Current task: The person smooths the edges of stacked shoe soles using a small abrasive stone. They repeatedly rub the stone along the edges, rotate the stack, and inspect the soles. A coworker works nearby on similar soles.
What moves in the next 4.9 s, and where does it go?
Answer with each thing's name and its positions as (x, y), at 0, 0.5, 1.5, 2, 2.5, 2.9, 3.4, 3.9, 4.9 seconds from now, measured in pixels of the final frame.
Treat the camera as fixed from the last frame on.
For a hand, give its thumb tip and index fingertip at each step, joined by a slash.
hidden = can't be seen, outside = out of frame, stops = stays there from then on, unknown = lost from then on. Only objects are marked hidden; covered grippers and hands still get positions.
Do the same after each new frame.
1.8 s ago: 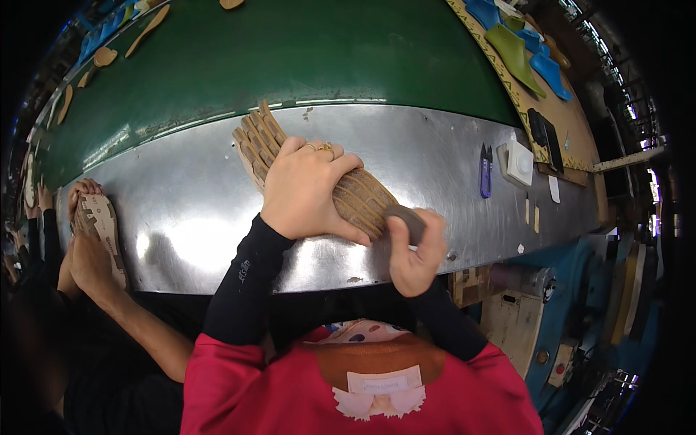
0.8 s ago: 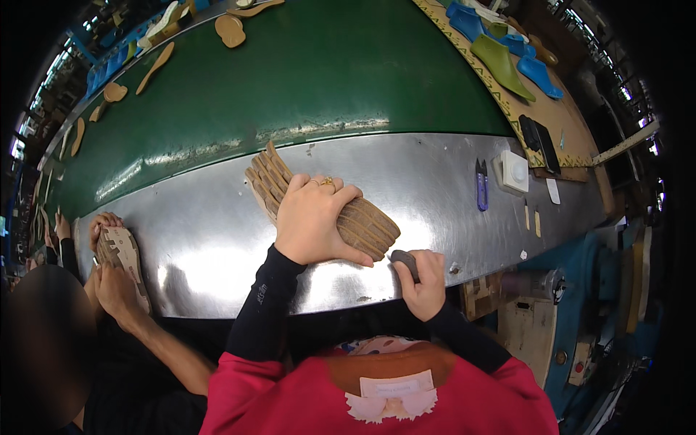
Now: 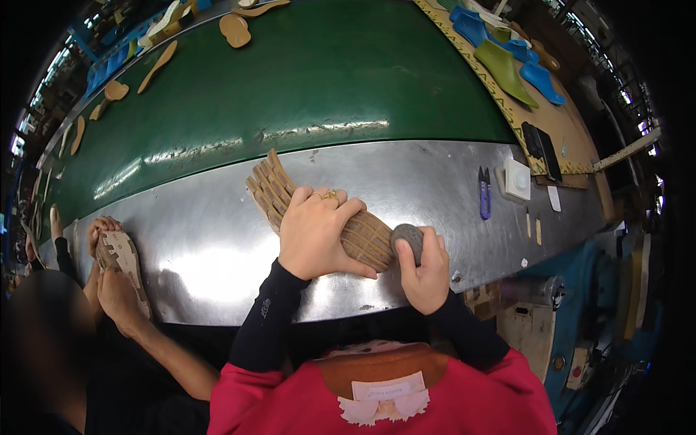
round gray abrasive stone: (408, 243) (400, 235) (397, 228) (393, 227) (401, 238) (396, 233) (414, 250) (413, 239) (415, 234)
right hand: (396, 235)/(402, 229) (392, 239)/(398, 231) (387, 228)/(397, 225) (387, 232)/(395, 227) (392, 237)/(400, 233) (390, 235)/(400, 235) (403, 250)/(413, 247) (403, 230)/(409, 225) (402, 221)/(409, 218)

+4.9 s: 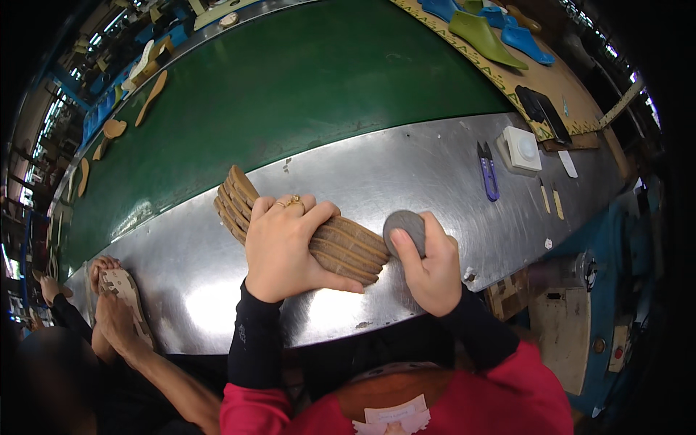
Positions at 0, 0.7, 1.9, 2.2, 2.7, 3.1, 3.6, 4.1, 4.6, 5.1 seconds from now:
round gray abrasive stone: (405, 233) (403, 245) (412, 254) (374, 208) (390, 220) (384, 219) (404, 235) (378, 210) (373, 205) (386, 200)
right hand: (385, 220)/(394, 215) (384, 233)/(397, 228) (401, 250)/(415, 245) (375, 216)/(393, 216) (382, 226)/(396, 224) (381, 223)/(395, 221) (386, 226)/(398, 221) (374, 217)/(388, 214) (370, 212)/(383, 211) (377, 204)/(391, 200)

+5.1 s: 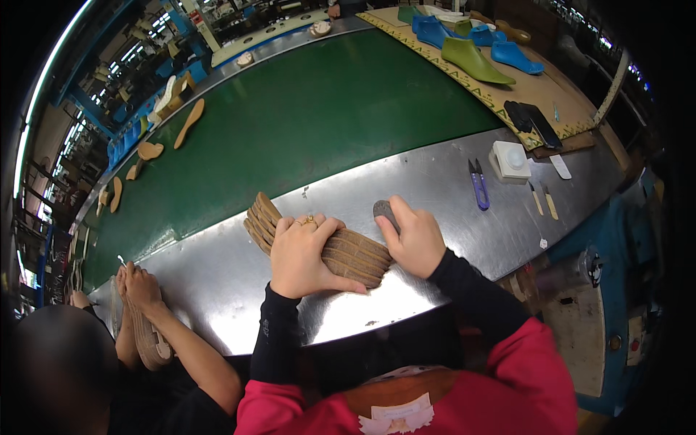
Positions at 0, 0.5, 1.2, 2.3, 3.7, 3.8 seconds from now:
stack of brown shoe soles: (316, 247) (314, 247) (293, 227) (267, 215) (310, 339) (312, 339)
round gray abrasive stone: (386, 215) (376, 160) (385, 166) (387, 167) (385, 161) (387, 160)
left hand: (364, 291)/(338, 232) (349, 288)/(330, 235) (236, 240)/(281, 191) (281, 249)/(242, 192) (314, 346)/(269, 308) (326, 339)/(269, 304)
right hand: (379, 219)/(391, 215) (369, 155)/(376, 154) (378, 163)/(384, 160) (379, 166)/(384, 166) (374, 158)/(380, 158) (377, 156)/(382, 156)

